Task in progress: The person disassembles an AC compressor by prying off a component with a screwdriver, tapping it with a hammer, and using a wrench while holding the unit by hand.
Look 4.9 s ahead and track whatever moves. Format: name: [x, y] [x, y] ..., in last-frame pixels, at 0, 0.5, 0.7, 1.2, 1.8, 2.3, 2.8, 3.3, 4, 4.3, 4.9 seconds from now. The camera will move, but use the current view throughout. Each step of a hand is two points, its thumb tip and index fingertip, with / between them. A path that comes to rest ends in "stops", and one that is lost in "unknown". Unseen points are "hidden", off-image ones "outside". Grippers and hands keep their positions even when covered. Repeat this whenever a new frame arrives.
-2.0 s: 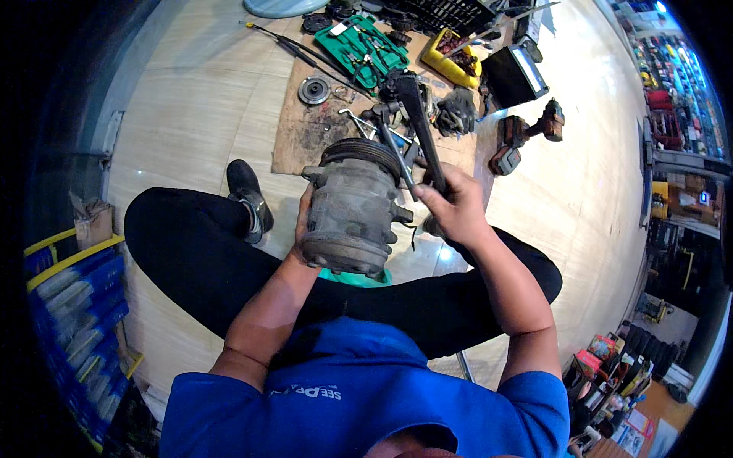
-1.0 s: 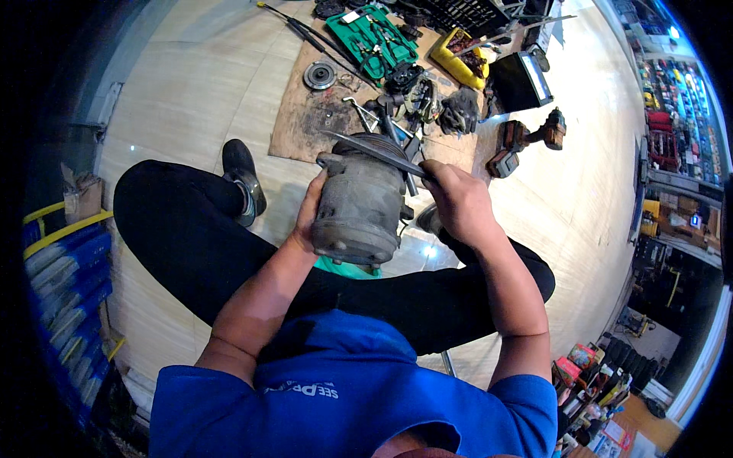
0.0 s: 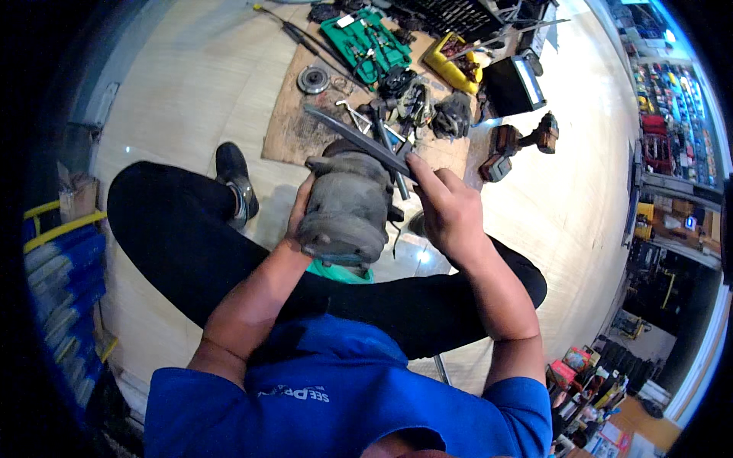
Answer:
grey metal AC compressor with pulley: [347, 206] [347, 205] [345, 201] [338, 197] [300, 195] [311, 189] [318, 192] [331, 191] [349, 206] [346, 203] [343, 200]
long dark steel pry bar: [364, 142] [384, 134] [385, 135] [453, 124] [439, 142] [447, 135] [419, 129] stops
ball-peen hammer: [386, 140] [386, 140] [386, 140] [386, 140] [386, 140] [386, 140] [405, 108] [408, 92] [367, 194] [354, 186] [343, 179]
left hand: [311, 166]/[361, 164] [314, 165]/[362, 161] [316, 165]/[363, 163] [300, 164]/[347, 159] [311, 186]/[325, 177] [329, 188]/[337, 180] [283, 169]/[324, 165] [286, 163]/[339, 156] [312, 175]/[358, 171] [306, 172]/[359, 167] [302, 167]/[357, 162]
right hand: [425, 192]/[405, 156] [429, 179]/[414, 143] [426, 179]/[407, 146] [440, 161]/[440, 152] [423, 164]/[424, 161] [426, 160]/[431, 164] [387, 144]/[389, 139] [436, 157]/[446, 153] [423, 204]/[432, 176] [421, 198]/[431, 174] [418, 189]/[427, 167]

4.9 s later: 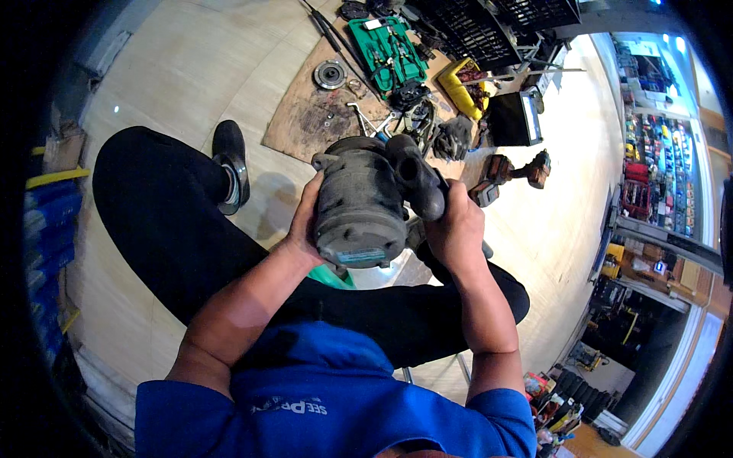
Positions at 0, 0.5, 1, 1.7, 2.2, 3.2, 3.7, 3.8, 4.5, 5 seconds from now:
grey metal AC compressor with pulley: [360, 204] [357, 206] [358, 206] [366, 226] [369, 214] [367, 217] [366, 213] [365, 216] [365, 211] [375, 216]
ball-peen hammer: [432, 192] [428, 208] [466, 182] [445, 169] [439, 220] [435, 223] [448, 226] [434, 218] [459, 194] [446, 189]
left hand: [325, 161]/[379, 168] [327, 167]/[373, 169] [324, 163]/[375, 176] [346, 183]/[388, 192] [342, 176]/[382, 185] [340, 177]/[377, 186] [338, 175]/[378, 185] [340, 174]/[379, 185] [336, 172]/[378, 179] [342, 178]/[373, 189]
right hand: [430, 207]/[444, 187] [423, 217]/[437, 195] [431, 180]/[444, 160] [409, 177]/[437, 164] [433, 229]/[449, 210] [435, 230]/[448, 206] [435, 231]/[457, 210] [431, 224]/[446, 201] [428, 203]/[436, 183] [413, 201]/[423, 173]

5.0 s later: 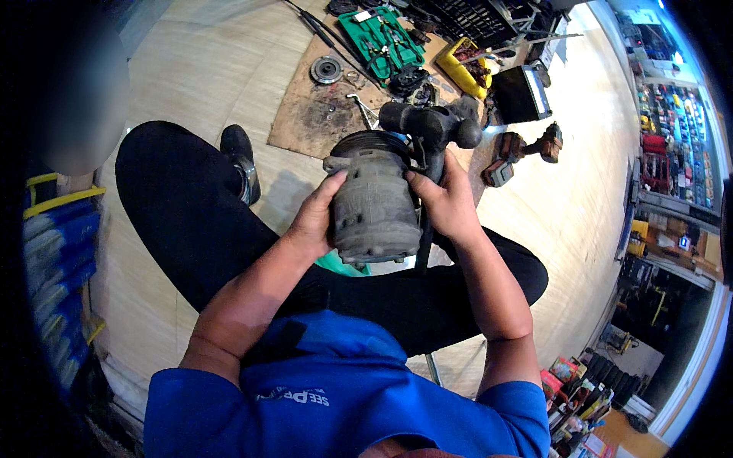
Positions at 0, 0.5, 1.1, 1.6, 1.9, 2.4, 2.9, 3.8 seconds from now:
grey metal AC compressor with pulley: [373, 199] [362, 204] [370, 203] [369, 205] [366, 202] [366, 200] [363, 205] [357, 201]
ball-peen hammer: [433, 160] [415, 165] [438, 192] [434, 190] [430, 187] [445, 210] [432, 188] [461, 160]
left hand: [336, 164]/[372, 173] [317, 162]/[364, 171] [338, 162]/[384, 169] [338, 169]/[378, 176] [333, 167]/[375, 172] [333, 165]/[375, 171] [330, 169]/[371, 173] [323, 168]/[367, 174]
right hand: [409, 179]/[417, 151] [399, 184]/[405, 155] [440, 208]/[450, 181] [433, 205]/[447, 181] [435, 201]/[444, 180] [432, 214]/[452, 189] [431, 203]/[444, 175] [440, 176]/[448, 156]

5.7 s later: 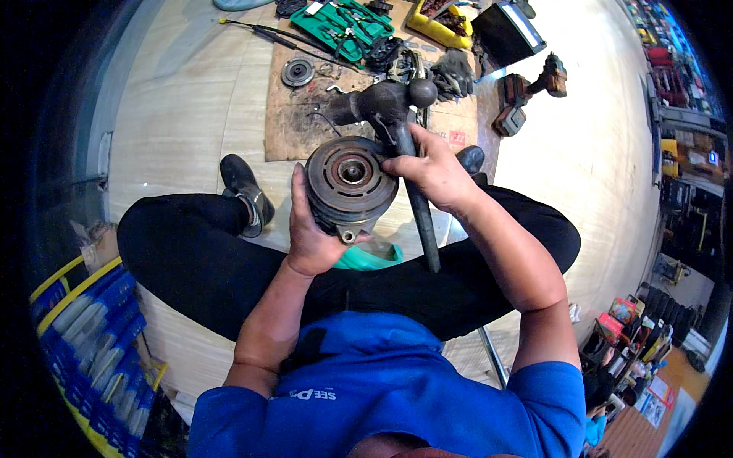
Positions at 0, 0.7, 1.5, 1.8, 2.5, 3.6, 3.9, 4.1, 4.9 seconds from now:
grey metal AC compressor with pulley: [350, 185] [362, 174] [361, 134] [336, 108] [323, 118] [333, 113] stops
ball-peen hammer: [401, 147] [400, 150] [391, 116] [367, 98] [392, 109] [384, 113] [385, 113] [384, 112] [390, 110]
left hand: [373, 238]/[297, 165] [371, 217]/[321, 156] [365, 159]/[329, 120] [320, 140]/[303, 107] [308, 140]/[296, 115] [319, 115]/[316, 103] [317, 113]/[315, 101] [316, 113]/[312, 102] [280, 116]/[279, 114]
right hand: [388, 165]/[386, 144] [385, 172]/[383, 145] [381, 117]/[381, 108] [354, 102]/[356, 94] [392, 115]/[403, 111] [384, 125]/[391, 120] [382, 124]/[391, 119] [381, 124]/[391, 119] [390, 103]/[404, 102]

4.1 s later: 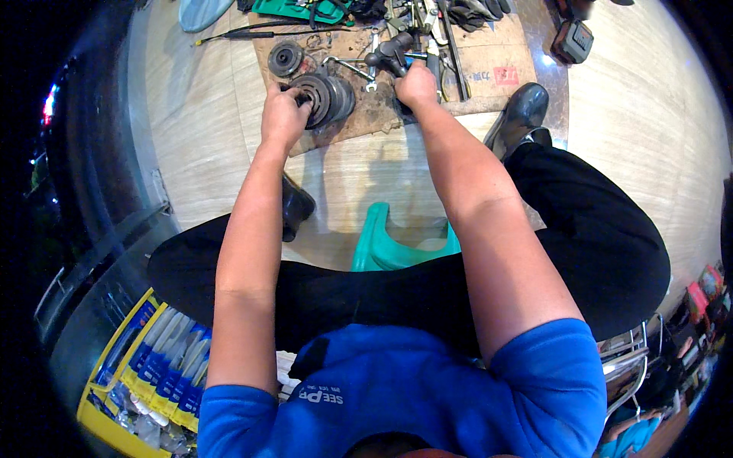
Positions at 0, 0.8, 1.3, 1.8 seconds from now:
ball-peen hammer: [400, 66] [399, 65] [420, 92] [420, 92]
left hand: [308, 103]/[300, 91] [282, 114]/[283, 110] [347, 122]/[346, 120] [372, 135]/[367, 134]
right hand: [405, 79]/[416, 70] [401, 54]/[421, 47] [367, 46]/[375, 35] [327, 125]/[317, 71]

